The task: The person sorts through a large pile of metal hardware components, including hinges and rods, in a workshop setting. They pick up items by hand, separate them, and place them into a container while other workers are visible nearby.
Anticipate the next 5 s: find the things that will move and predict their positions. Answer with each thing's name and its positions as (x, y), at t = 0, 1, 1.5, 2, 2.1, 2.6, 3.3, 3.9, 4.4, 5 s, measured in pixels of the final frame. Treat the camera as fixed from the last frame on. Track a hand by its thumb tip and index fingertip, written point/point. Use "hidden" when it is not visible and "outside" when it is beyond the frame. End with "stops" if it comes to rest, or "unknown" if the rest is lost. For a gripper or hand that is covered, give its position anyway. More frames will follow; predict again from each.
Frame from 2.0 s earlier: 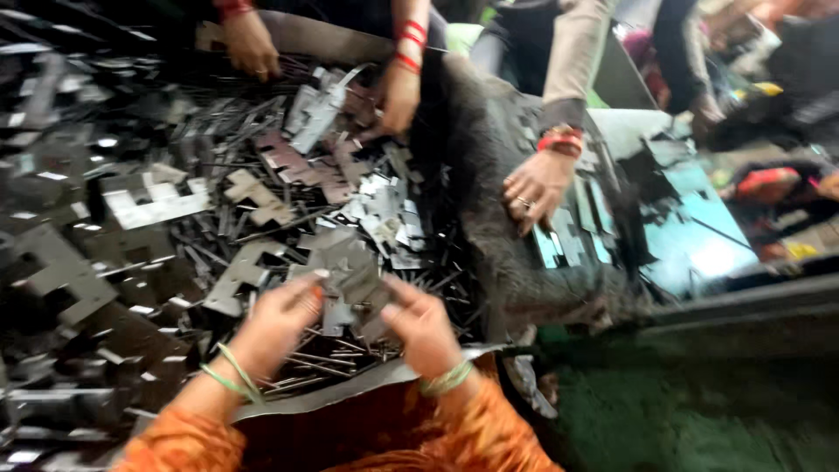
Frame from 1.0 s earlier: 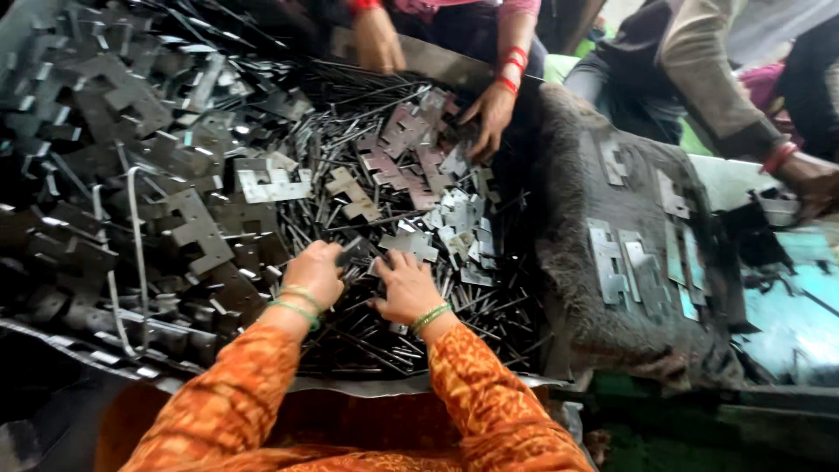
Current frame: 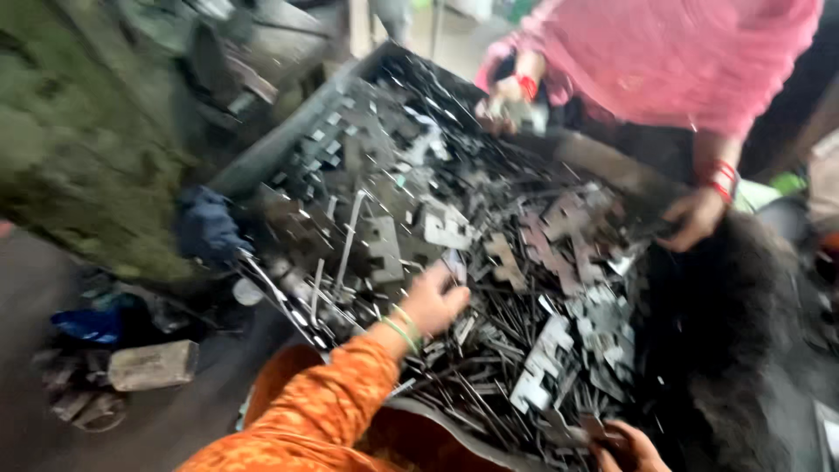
steel hinge leaf with bent tabs: (452, 269) (486, 366) outside hidden hidden hidden hidden hidden hidden hidden
flat notched hinge plate: (577, 433) (491, 387) outside hidden hidden hidden hidden hidden hidden hidden
steel hinge leaf with bent tabs: hidden hidden (369, 246) (444, 290) (456, 300) (375, 332) (404, 384) (426, 395) (428, 401) (468, 381)
flat notched hinge plate: hidden hidden hidden hidden hidden hidden hidden hidden (571, 397) (519, 382)
bunch of rusty and grey hinge plates: hidden hidden hidden hidden hidden (589, 325) (566, 340) (526, 392) (496, 400) (496, 400)
left hand: (460, 296)/(450, 293) (509, 370)/(511, 370) (364, 282)/(368, 261) (415, 277)/(417, 263) (411, 279)/(413, 270) (367, 354)/(386, 317) (389, 383)/(399, 375) (409, 391)/(412, 390) (406, 398)/(413, 393) (476, 398)/(490, 364)
right hand: (592, 425)/(603, 401) (502, 421)/(512, 374) (805, 467)/outside (608, 366)/(633, 342) (558, 369)/(599, 330) (576, 367)/(610, 335) (579, 377)/(584, 342) (561, 391)/(562, 366) (589, 419)/(597, 403) (525, 423)/(537, 396)

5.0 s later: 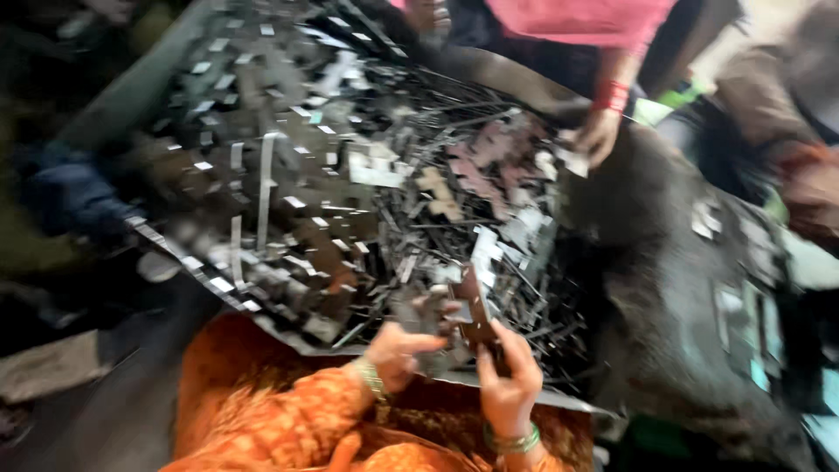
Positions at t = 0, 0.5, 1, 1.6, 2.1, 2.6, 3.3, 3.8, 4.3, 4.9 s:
steel hinge leaf with bent tabs: (426, 317) (442, 307) (646, 313) (697, 330) (697, 330) hidden hidden hidden hidden hidden
flat notched hinge plate: (475, 311) (448, 314) (646, 313) (697, 330) (697, 330) hidden hidden hidden hidden hidden
steel hinge leaf with bent tabs: hidden hidden (314, 274) (369, 277) (358, 217) (409, 299) (414, 305) (431, 314) (554, 306) (723, 347)
rusty notched hinge plate: hidden hidden hidden hidden (490, 325) (535, 357) (539, 362) (514, 332) (554, 308) (723, 347)
left hand: (435, 332)/(444, 299) (449, 326)/(461, 302) (312, 271)/(288, 224) (360, 269)/(370, 262) (344, 255)/(348, 230) (394, 289)/(403, 288) (402, 289)/(415, 283) (429, 309)/(445, 303) (388, 309)/(405, 277) (338, 233)/(328, 190)
right hand: (481, 347)/(490, 321) (451, 354)/(458, 313) (647, 341)/(667, 321) (477, 345)/(491, 321) (507, 337)/(512, 331) (537, 361)/(544, 359) (548, 364)/(553, 360) (507, 346)/(524, 311) (560, 344)/(564, 317) (574, 332)/(584, 309)

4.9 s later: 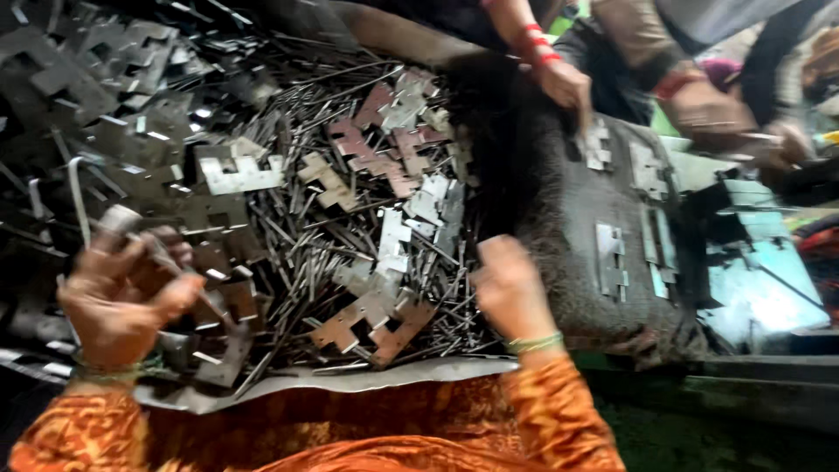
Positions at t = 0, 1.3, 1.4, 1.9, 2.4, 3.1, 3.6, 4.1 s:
steel hinge leaf with bent tabs: (160, 266) (175, 306) (203, 326) (340, 302) (610, 226) (578, 243) stops
flat notched hinge plate: hidden (422, 308) (388, 274) (350, 300) (610, 226) (578, 243) stops
steel hinge leaf with bent tabs: hidden hidden hidden hidden (231, 293) (235, 261) (309, 257) (337, 319)
flat notched hinge plate: hidden hidden hidden hidden (348, 329) (367, 341) (481, 304) (357, 342)
left hand: (172, 273)/(138, 225) (194, 282)/(200, 269) (249, 311)/(256, 296) (346, 318)/(347, 283) (224, 330)/(233, 296) (255, 260)/(262, 245) (307, 262)/(309, 261) (353, 306)/(370, 294)
right hand: (484, 283)/(487, 259) (425, 301)/(419, 295) (415, 318)/(405, 314) (382, 321)/(374, 282) (599, 256)/(615, 222) (386, 337)/(373, 330) (477, 295)/(475, 281) (370, 361)/(353, 323)

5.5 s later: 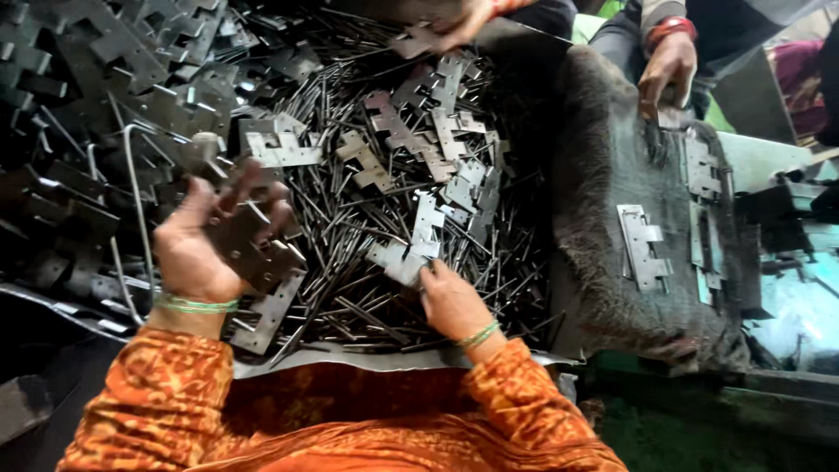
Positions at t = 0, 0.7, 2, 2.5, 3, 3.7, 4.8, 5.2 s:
steel hinge leaf with bent tabs: (245, 229) (352, 292) (738, 269) (700, 271) hidden hidden hidden hidden
flat notched hinge plate: (404, 265) (522, 297) (738, 269) (700, 271) hidden hidden hidden hidden
steel hinge leaf with bent tabs: hidden hidden (256, 225) (284, 217) (263, 189) (386, 274) (675, 235) (665, 235)
flat notched hinge plate: hidden (408, 266) (408, 266) (408, 266) (418, 266) (535, 291) (673, 235) (665, 235)
steel hinge leaf with bent tabs: hidden hidden hidden hidden hidden hidden (362, 268) (304, 232)
left hand: (207, 179)/(257, 176) (332, 293)/(344, 279) (265, 246)/(230, 225) (295, 239)/(273, 208) (244, 168)/(249, 159) (380, 280)/(389, 274) (351, 249)/(346, 223) (261, 191)/(296, 184)
right hand: (427, 291)/(425, 268) (521, 304)/(520, 287) (707, 268)/(728, 241) (450, 284)/(462, 252) (431, 285)/(434, 254) (541, 279)/(547, 264) (660, 241)/(684, 213) (479, 223)/(496, 226)

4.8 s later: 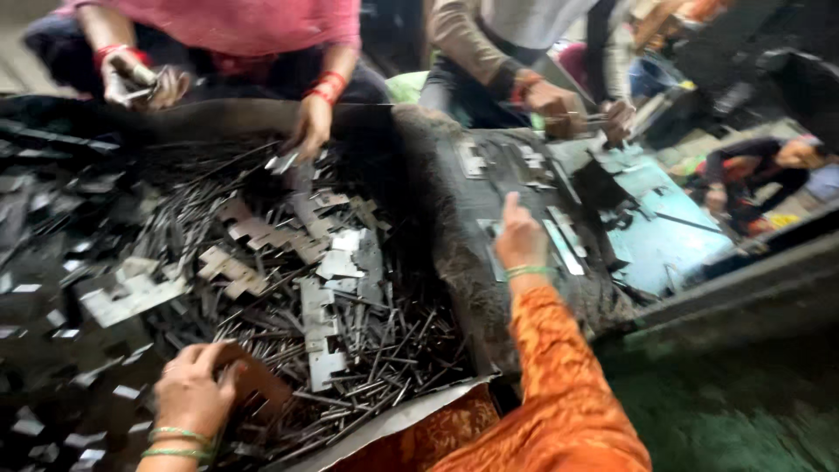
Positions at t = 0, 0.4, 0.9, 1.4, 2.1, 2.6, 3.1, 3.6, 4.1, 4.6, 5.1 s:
steel hinge leaf with bent tabs: (256, 380) (148, 391) (278, 327) (258, 339) (148, 402) (254, 376) (397, 295) (508, 235) (526, 248) (526, 248) hidden
flat notched hinge plate: hidden hidden (303, 287) (306, 298) (352, 307) (263, 377) (397, 295) (508, 235) (526, 248) (526, 248) hidden
steel hinge leaf with bent tabs: hidden hidden hidden hidden hidden hidden (148, 389) (75, 421) (266, 363) (263, 365) (269, 393)
shiny notched hinge plate: hidden hidden hidden hidden (273, 358) (273, 358) (273, 358) (273, 358) (302, 386) (382, 312) (251, 429)
left hand: (244, 365)/(229, 341) (96, 368)/(137, 340) (278, 325)/(278, 316) (249, 339)/(252, 332) (148, 365)/(162, 350) (265, 363)/(275, 355) (193, 410)/(182, 402) outside/(51, 389) (266, 361)/(269, 350) (250, 387)/(258, 370) (257, 367)/(279, 363)
right hand: (512, 223)/(516, 194) (358, 280)/(377, 274) (315, 302)/(338, 295) (308, 316)/(330, 307) (373, 308)/(365, 291) (318, 370)/(300, 338) (419, 315)/(413, 294) (487, 233)/(488, 208) (318, 362)/(295, 323) (416, 327)/(411, 307) (292, 422)/(276, 387)

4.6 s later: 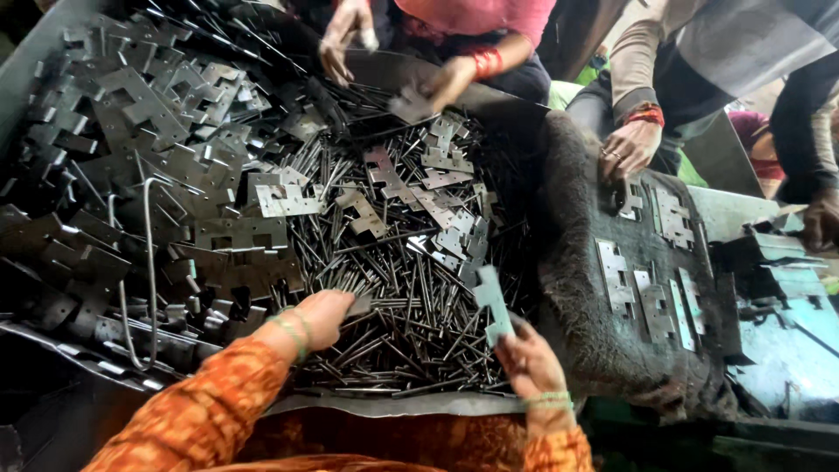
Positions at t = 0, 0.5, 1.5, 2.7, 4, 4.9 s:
steel hinge leaf with bent tabs: (354, 305) (359, 334) (600, 290) (614, 290) stops
shiny notched hinge plate: (493, 304) (357, 353) (608, 289) stops
steel hinge leaf with bent tabs: hidden hidden (199, 277) (312, 387) (311, 382) (300, 325)
bunch of flat hinge plates: hidden hidden (479, 258) (443, 242) (366, 264) (365, 305)
left hand: (339, 319)/(349, 307) (365, 303)/(376, 309) (204, 306)/(207, 279) (301, 389)/(313, 365) (300, 390)/(309, 352) (280, 336)/(284, 321)
right hand: (504, 333)/(503, 313) (375, 364)/(375, 328) (598, 314)/(614, 291) (425, 241)/(489, 228) (388, 294)/(392, 222) (439, 326)/(439, 310)

